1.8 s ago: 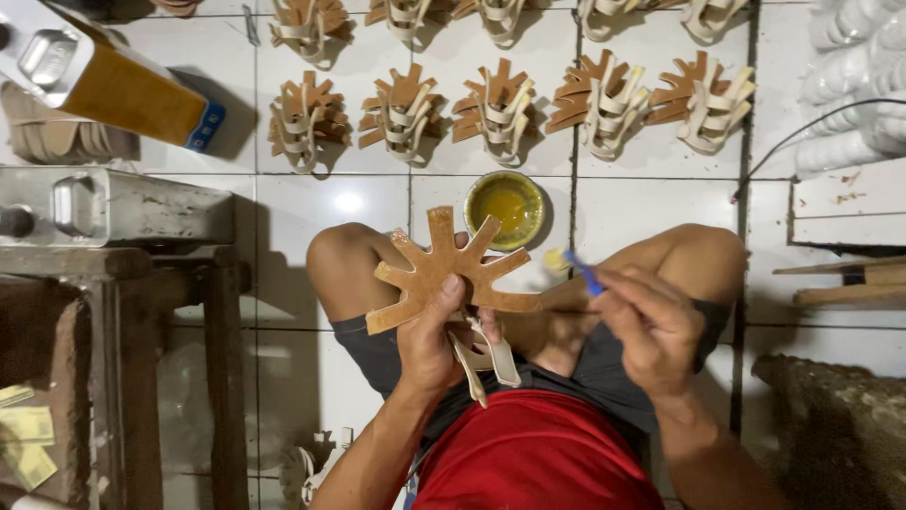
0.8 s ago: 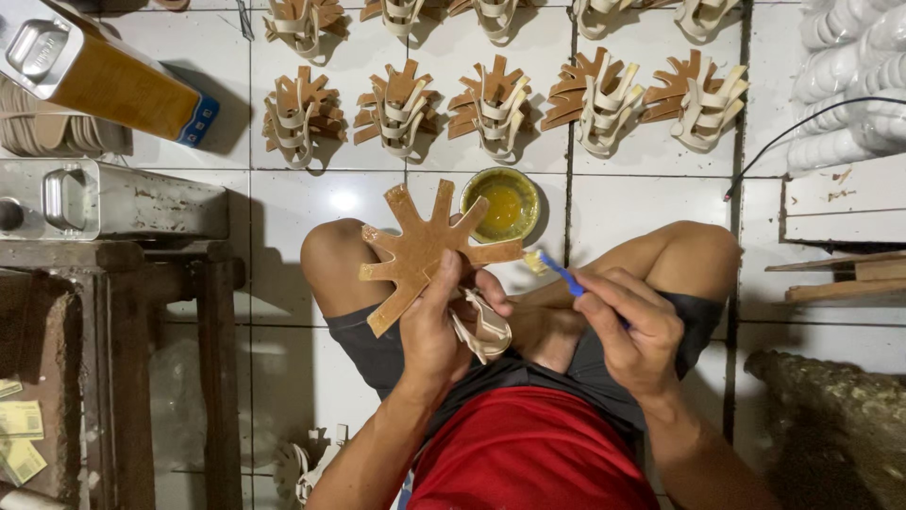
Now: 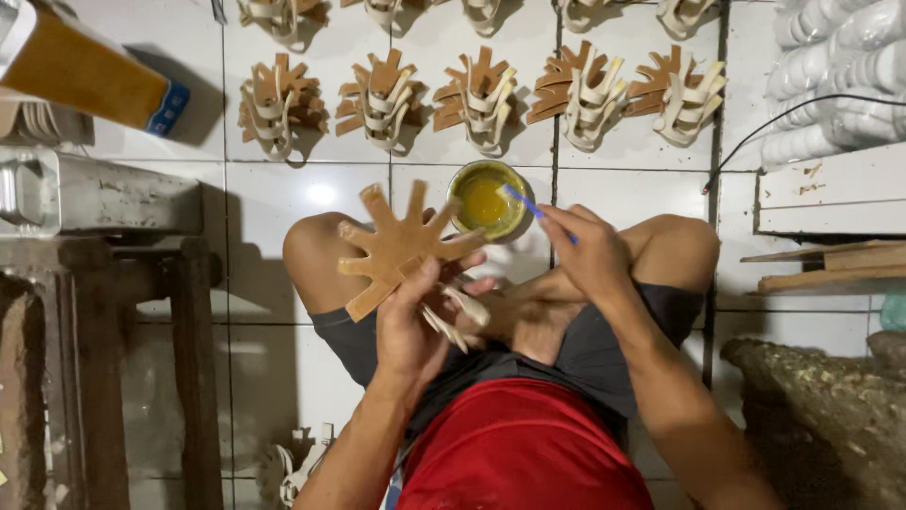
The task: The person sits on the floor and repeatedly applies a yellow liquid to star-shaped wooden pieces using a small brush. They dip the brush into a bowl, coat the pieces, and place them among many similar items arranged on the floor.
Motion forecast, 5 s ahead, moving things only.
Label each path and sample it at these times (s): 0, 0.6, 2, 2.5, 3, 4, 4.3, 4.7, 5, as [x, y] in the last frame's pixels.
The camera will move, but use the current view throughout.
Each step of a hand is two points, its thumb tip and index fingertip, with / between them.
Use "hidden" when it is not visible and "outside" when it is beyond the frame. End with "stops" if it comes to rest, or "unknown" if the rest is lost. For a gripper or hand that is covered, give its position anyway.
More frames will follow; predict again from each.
blue toothbrush: [538, 213] [629, 203] [705, 200] [483, 271] [438, 90] [400, 82] [487, 179] [534, 208] [537, 203]
brown star-shaped piece with cream strap: [411, 255] [386, 254] [422, 211] [456, 198] [431, 74] [286, 3] stops
left hand: [433, 273]/[468, 269] [416, 281]/[411, 248] [451, 252]/[457, 227] [442, 214]/[452, 208] [367, 213]/[354, 198] [370, 190]/[362, 185] [356, 183]/[351, 185] [358, 231]/[349, 220] [322, 401]/[290, 391]
right hand: [534, 214]/[533, 198] [623, 201]/[623, 187] [679, 219]/[666, 212] [502, 273]/[475, 247] [413, 101]/[407, 93] [367, 79]/[372, 66] [456, 176]/[459, 177] [496, 201]/[502, 209] [497, 195]/[500, 202]

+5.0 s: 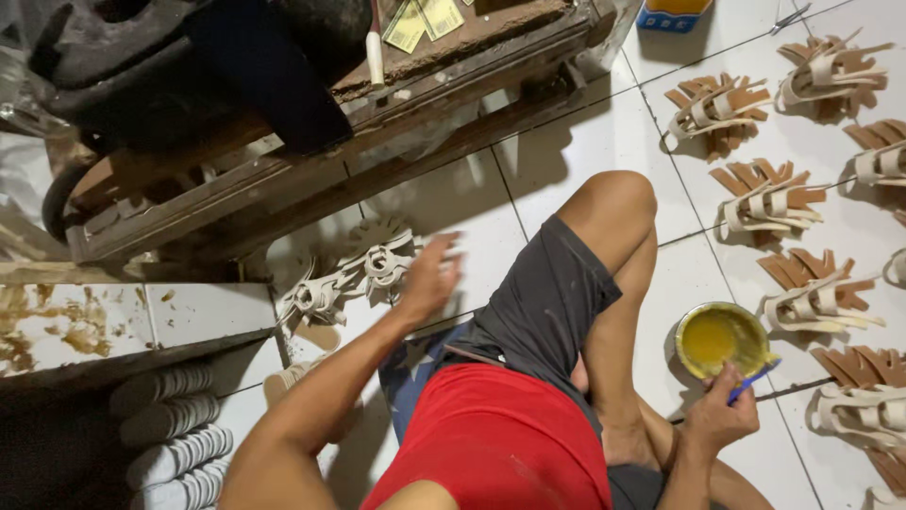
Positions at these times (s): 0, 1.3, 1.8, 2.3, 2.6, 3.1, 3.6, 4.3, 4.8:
blue toothbrush: [750, 381] [757, 400] [757, 401] [750, 400] [688, 354] [727, 370] [713, 363] [690, 375] [725, 385]
brown star-shaped piece with cream strap: hidden [495, 226] [491, 235] [484, 217] [612, 285] [658, 351] [714, 335] [676, 355] [703, 365]
bunch of cream strap pieces: [378, 259] [495, 240] [492, 248] [494, 232] stops
left hand: [473, 247]/[471, 217] [509, 218]/[510, 203] [497, 237]/[504, 220] [496, 210]/[498, 203] [616, 256]/[620, 256] [677, 326]/[668, 336] [701, 320]/[686, 332] [687, 343]/[672, 357] [709, 353]/[695, 363]
right hand: [739, 338]/[726, 342] [753, 363]/[739, 363] [750, 367]/[735, 366] [738, 368]/[723, 368] [662, 334]/[683, 317] [692, 357]/[690, 349] [697, 348]/[727, 347] [664, 370]/[689, 369] [691, 374]/[717, 376]

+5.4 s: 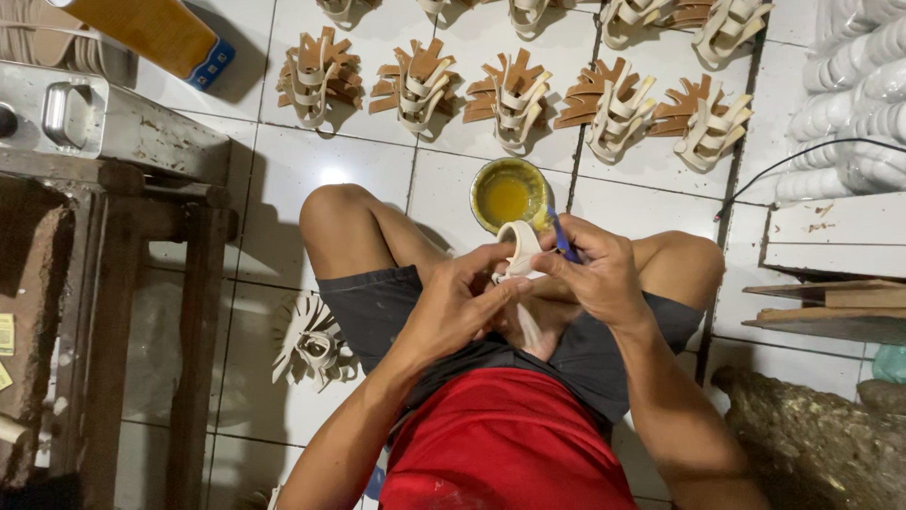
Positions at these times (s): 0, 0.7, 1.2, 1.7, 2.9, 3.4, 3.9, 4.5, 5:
blue toothbrush: [561, 238] [601, 243] [593, 232] [527, 198] [558, 246] [650, 215] [554, 233] [571, 220] [578, 259]
brown star-shaped piece with cream strap: [521, 266] [542, 289] [527, 278] [423, 268] [492, 299] [501, 259] [504, 294] [502, 300] [495, 290]
left hand: [525, 284]/[525, 258] [512, 313]/[528, 293] [489, 276]/[492, 247] [387, 258]/[388, 230] [491, 244]/[508, 229] [485, 289]/[492, 259] [489, 284]/[509, 255] [483, 294]/[504, 267] [488, 318]/[507, 267]
right hand: [534, 260]/[540, 248] [567, 265]/[557, 254] [557, 239]/[550, 223] [524, 196]/[524, 198] [582, 256]/[577, 232] [656, 241]/[651, 220] [580, 254]/[573, 231] [596, 247]/[591, 223] [595, 272]/[589, 253]

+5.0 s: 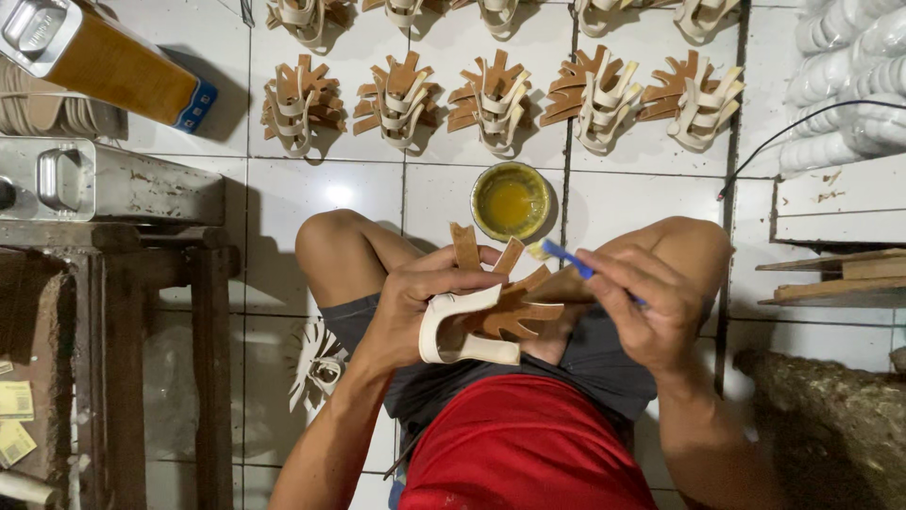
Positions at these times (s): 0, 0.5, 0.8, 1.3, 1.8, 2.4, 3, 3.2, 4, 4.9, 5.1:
blue toothbrush: [575, 262] [565, 237] [622, 229] [592, 254] [575, 254] [557, 249] [549, 256] [547, 199] [600, 240] [553, 225] [616, 212]
brown star-shaped piece with cream strap: [493, 305] [491, 315] [471, 300] [483, 306] [496, 300] [486, 302] [482, 312] [460, 305] [479, 286] [472, 298] [453, 278]
left hand: [489, 333]/[502, 281] [486, 341]/[501, 292] [459, 305]/[475, 290] [466, 290]/[492, 285] [477, 287]/[496, 270] [497, 305]/[499, 276] [495, 322]/[500, 280] [481, 320]/[483, 272] [486, 294]/[498, 259] [477, 305]/[492, 264] [458, 278]/[462, 241]
right hand: [594, 273]/[585, 255] [592, 254]/[580, 241] [646, 256]/[626, 240] [608, 271]/[592, 261] [566, 284]/[561, 268] [575, 280]/[562, 252] [579, 259]/[559, 250] [558, 214]/[551, 196] [627, 265]/[613, 250] [583, 249]/[570, 236] [632, 233]/[618, 217]

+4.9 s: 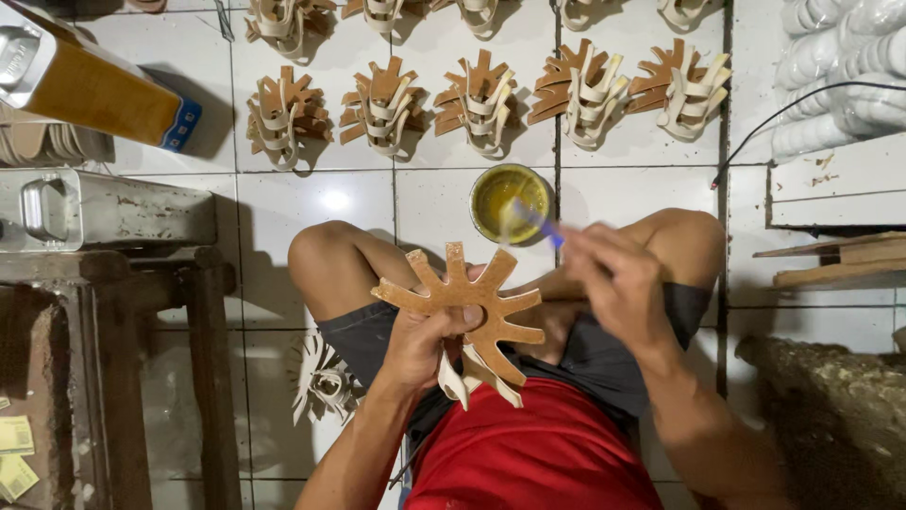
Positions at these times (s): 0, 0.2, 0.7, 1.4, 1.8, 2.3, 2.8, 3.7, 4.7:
blue toothbrush: [545, 227] [608, 210] [549, 250] [566, 267] [573, 238] [627, 244] [563, 248] [591, 233] [665, 193]
brown star-shaped piece with cream strap: [467, 305] [447, 285] [459, 286] [448, 283] [444, 281] [441, 276] [420, 261] [416, 255] [348, 260]
left hand: [472, 312]/[486, 268] [451, 286]/[454, 248] [461, 284]/[461, 243] [435, 275]/[440, 234] [428, 274]/[442, 238] [454, 291]/[465, 251] [440, 264]/[466, 252] [424, 260]/[469, 280] [417, 265]/[411, 249]
right hand: [576, 250]/[562, 236] [625, 230]/[610, 215] [576, 265]/[571, 243] [596, 288]/[583, 269] [607, 259]/[593, 243] [647, 264]/[633, 249] [588, 270]/[576, 243] [599, 256]/[593, 236] [672, 202]/[670, 189]

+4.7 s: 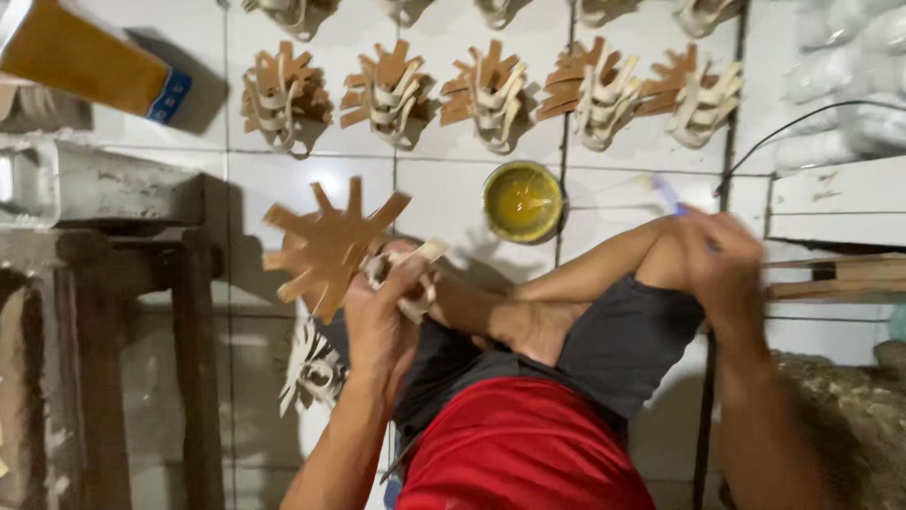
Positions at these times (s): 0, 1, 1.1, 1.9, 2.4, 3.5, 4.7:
blue toothbrush: [674, 201] [566, 248] [540, 251] [544, 293] [644, 221] [747, 309] [760, 8]
brown star-shaped piece with cream strap: [347, 252] [389, 236] [396, 238] [505, 215] [606, 151] [705, 225] [719, 46]
left hand: [418, 261]/[413, 244] [474, 253]/[464, 244] [481, 259]/[470, 247] [513, 217]/[543, 219] [496, 301]/[502, 305] [709, 0]/outside [741, 138]/[773, 67]
right hand: [681, 210]/[680, 197] [580, 264]/[574, 241] [573, 265]/[567, 244] [544, 288]/[539, 265] [623, 213]/[628, 201] [715, 286]/[727, 276] outside

